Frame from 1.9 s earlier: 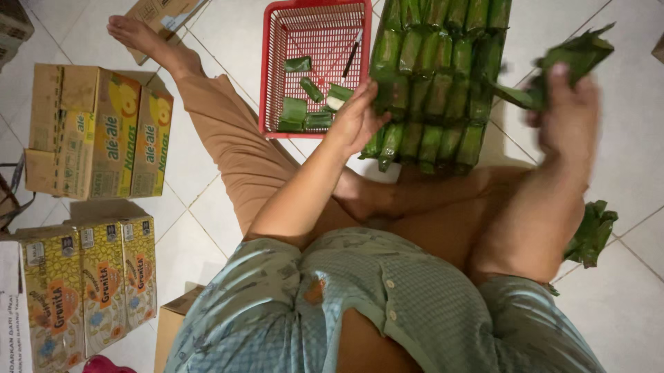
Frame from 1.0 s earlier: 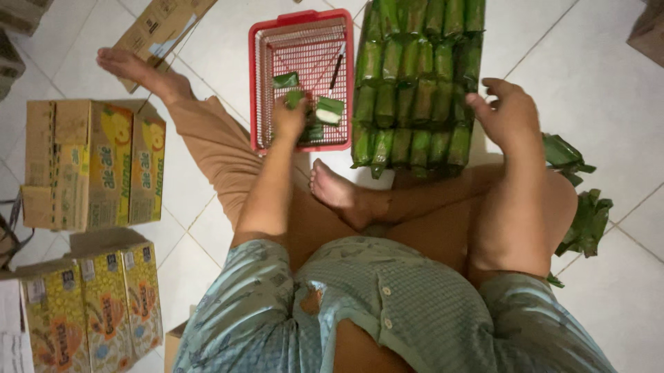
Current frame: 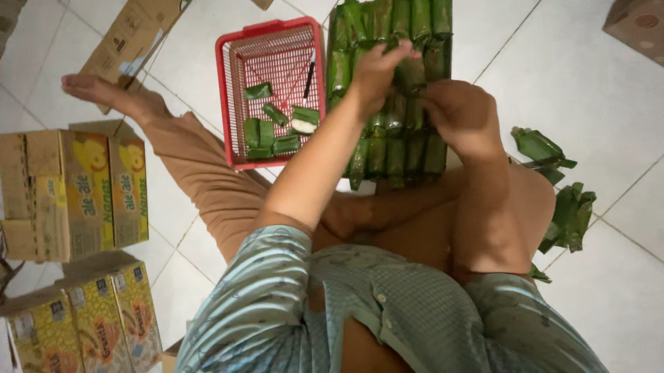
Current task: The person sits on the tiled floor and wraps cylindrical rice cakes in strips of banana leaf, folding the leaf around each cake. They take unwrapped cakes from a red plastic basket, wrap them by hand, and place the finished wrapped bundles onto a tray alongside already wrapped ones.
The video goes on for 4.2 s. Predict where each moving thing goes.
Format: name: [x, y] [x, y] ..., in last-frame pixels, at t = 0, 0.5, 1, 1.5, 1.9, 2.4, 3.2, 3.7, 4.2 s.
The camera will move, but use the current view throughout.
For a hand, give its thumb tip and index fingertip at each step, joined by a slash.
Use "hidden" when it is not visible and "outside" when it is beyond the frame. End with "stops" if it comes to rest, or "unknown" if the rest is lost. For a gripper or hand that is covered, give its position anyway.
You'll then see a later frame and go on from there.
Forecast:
small leaf-wrapped rice cake: [411, 70] [392, 112] [379, 134] [359, 116] [392, 127] [353, 119] [290, 109] [268, 138] [268, 138]
banana leaf wrapper: hidden hidden hidden [383, 112] [392, 114] [386, 116] [499, 89] hidden hidden
left hand: [406, 41]/[410, 41] [394, 116]/[391, 104] [376, 140]/[378, 128] [323, 86]/[323, 88] [384, 136]/[384, 116] [345, 106]/[357, 98] [295, 106]/[294, 80] [339, 63]/[332, 50] [373, 48]/[374, 32]
right hand: [427, 105]/[426, 94] [401, 119]/[401, 104] [390, 134]/[381, 123] [428, 99]/[433, 91] [409, 91]/[407, 85] [399, 111]/[390, 92] [501, 101]/[511, 93] [505, 96]/[535, 75] [499, 87]/[525, 66]

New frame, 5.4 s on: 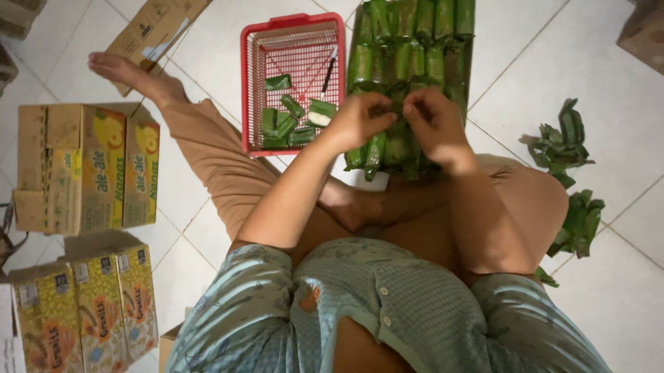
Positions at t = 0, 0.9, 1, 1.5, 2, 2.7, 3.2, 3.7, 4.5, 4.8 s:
small leaf-wrapped rice cake: [399, 112] [410, 137] [410, 141] [393, 110] [401, 112] [366, 96] [372, 103] [399, 126] [268, 133] [268, 133]
banana leaf wrapper: hidden hidden hidden [412, 105] [407, 103] [395, 100] [399, 99] [446, 100] [554, 118] [556, 109]
left hand: [394, 119]/[390, 108] [401, 130]/[394, 124] [402, 128]/[394, 125] [366, 107]/[369, 86] [394, 116]/[396, 106] [352, 95]/[356, 87] [384, 110]/[395, 97] [397, 130]/[405, 112] [351, 72]/[339, 57] [420, 60]/[397, 52]
right hand: [405, 111]/[407, 103] [416, 136]/[409, 122] [418, 134]/[413, 124] [442, 108]/[441, 90] [418, 107]/[422, 90] [417, 111]/[421, 78] [392, 126]/[417, 75] [422, 116]/[414, 78] [555, 121]/[601, 107] [543, 104]/[581, 92]

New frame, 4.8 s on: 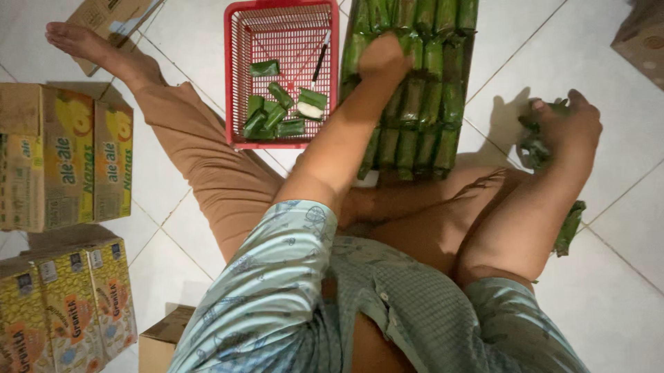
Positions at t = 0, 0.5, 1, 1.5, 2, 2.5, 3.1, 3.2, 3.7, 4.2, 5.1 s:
small leaf-wrapped rice cake: [392, 50] [420, 91] [405, 112] [411, 115] [408, 126] [384, 115] [378, 115] [383, 120] [377, 109] [283, 99] [286, 127]
banana leaf wrapper: hidden hidden hidden hidden [417, 120] [407, 109] [418, 109] [410, 108] [390, 103] [551, 119] [560, 119]
left hand: [417, 54]/[394, 42] [407, 117]/[405, 73] [400, 117]/[395, 105] [406, 120]/[415, 112] [380, 128]/[412, 97] [387, 92]/[382, 73] [360, 87]/[371, 84] [369, 97]/[390, 87] [349, 87]/[389, 83] [286, 99]/[281, 85] [417, 81]/[412, 48]
right hand: [538, 105]/[575, 95] [435, 95]/[432, 78] [414, 112]/[415, 106] [426, 109]/[421, 102] [449, 155]/[445, 117] [411, 136]/[420, 100] [425, 103]/[424, 87] [421, 95]/[419, 78] [394, 115]/[401, 83] [551, 134]/[580, 123] [444, 94]/[460, 64]

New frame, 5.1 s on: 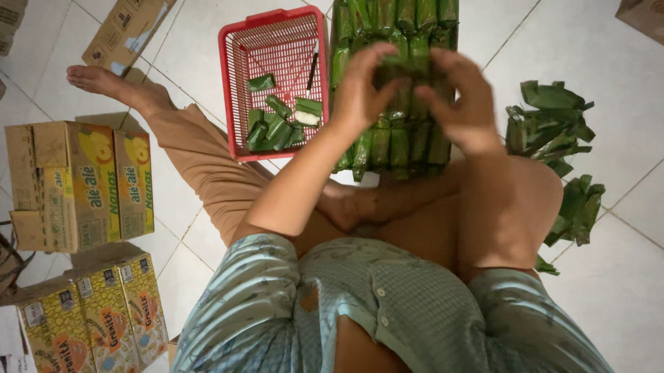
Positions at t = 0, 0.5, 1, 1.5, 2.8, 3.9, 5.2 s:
small leaf-wrapped rice cake: [405, 67] [407, 103] [397, 119] [369, 102] [278, 81] [272, 123] [272, 123]
banana leaf wrapper: hidden hidden [395, 107] [390, 119] [455, 99] [588, 128] [588, 128]
small leaf-wrapped rice cake: hidden hidden hidden hidden hidden [361, 5] [405, 100]
left hand: [400, 79]/[390, 49] [404, 115]/[401, 107] [376, 92]/[394, 85] [370, 81]/[366, 62] [286, 75]/[275, 77] [369, 2]/outside [407, 115]/[405, 82]
right hand: [426, 90]/[438, 59] [415, 98]/[411, 96] [447, 87]/[417, 72] [435, 91]/[413, 101] [458, 97]/[454, 89] [490, 87]/[518, 60] [421, 91]/[421, 81]

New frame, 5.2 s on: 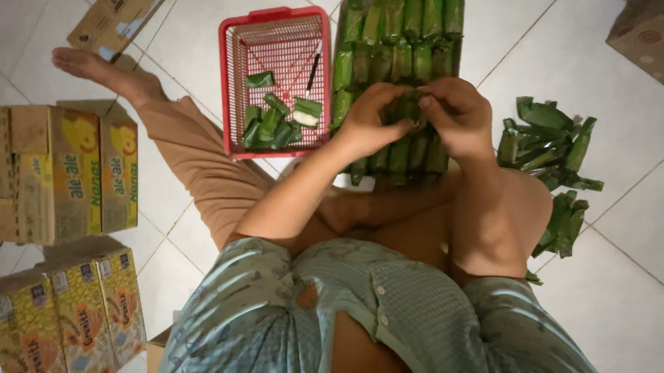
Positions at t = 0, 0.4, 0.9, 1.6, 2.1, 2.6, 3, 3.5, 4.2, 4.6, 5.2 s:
small leaf-wrapped rice cake: [409, 108] [392, 134] [383, 142] [352, 120] [351, 122] [367, 107] [311, 99] [320, 109] [270, 106] [286, 98] [290, 93]
banana leaf wrapper: hidden hidden hidden [396, 130] [390, 126] [395, 101] [503, 66] [503, 143] [503, 143] [503, 143] hidden
left hand: [410, 123]/[410, 90] [392, 134]/[386, 124] [378, 146]/[388, 131] [325, 103]/[337, 97] [325, 88]/[345, 78] [361, 105]/[363, 84] [324, 97]/[313, 86] [315, 106]/[316, 75] [278, 108]/[261, 92] [290, 103]/[289, 83] [394, 14]/[387, 1]
right hand: [425, 101]/[426, 91] [397, 122]/[397, 120] [381, 154]/[373, 136] [406, 114]/[408, 102] [368, 135]/[367, 109] [382, 120]/[397, 95] [497, 93]/[507, 78] [501, 98]/[542, 65] [492, 103]/[521, 79] [488, 102]/[514, 78] [482, 103]/[508, 78]

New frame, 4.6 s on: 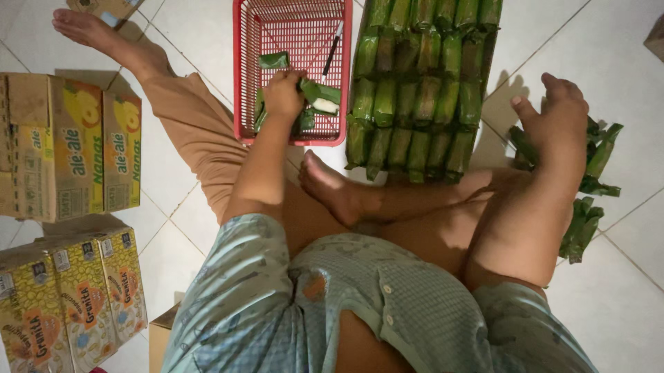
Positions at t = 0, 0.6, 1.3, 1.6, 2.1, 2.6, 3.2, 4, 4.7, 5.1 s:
small leaf-wrapped rice cake: hidden [405, 0] [452, 74] [435, 116] [417, 130] [433, 126] [437, 124] [421, 111] [430, 111] [428, 114]
banana leaf wrapper: hidden hidden hidden hidden hidden hidden hidden [418, 92] [442, 95] [424, 89]
left hand: [305, 88]/[305, 66] outside [462, 90]/[451, 43] [436, 113]/[432, 97] [411, 111]/[418, 111] [436, 143]/[441, 122] [439, 153]/[432, 93] [407, 112]/[411, 92] [420, 115]/[407, 99] [407, 108]/[409, 99]
right hand: [516, 101]/[547, 77] [510, 101]/[539, 77] [489, 81]/[505, 57] [448, 108]/[455, 102] [423, 132]/[417, 99] [445, 122]/[434, 92] [465, 104]/[462, 85] [422, 123]/[442, 88] [452, 93]/[470, 73] [450, 95]/[439, 73]

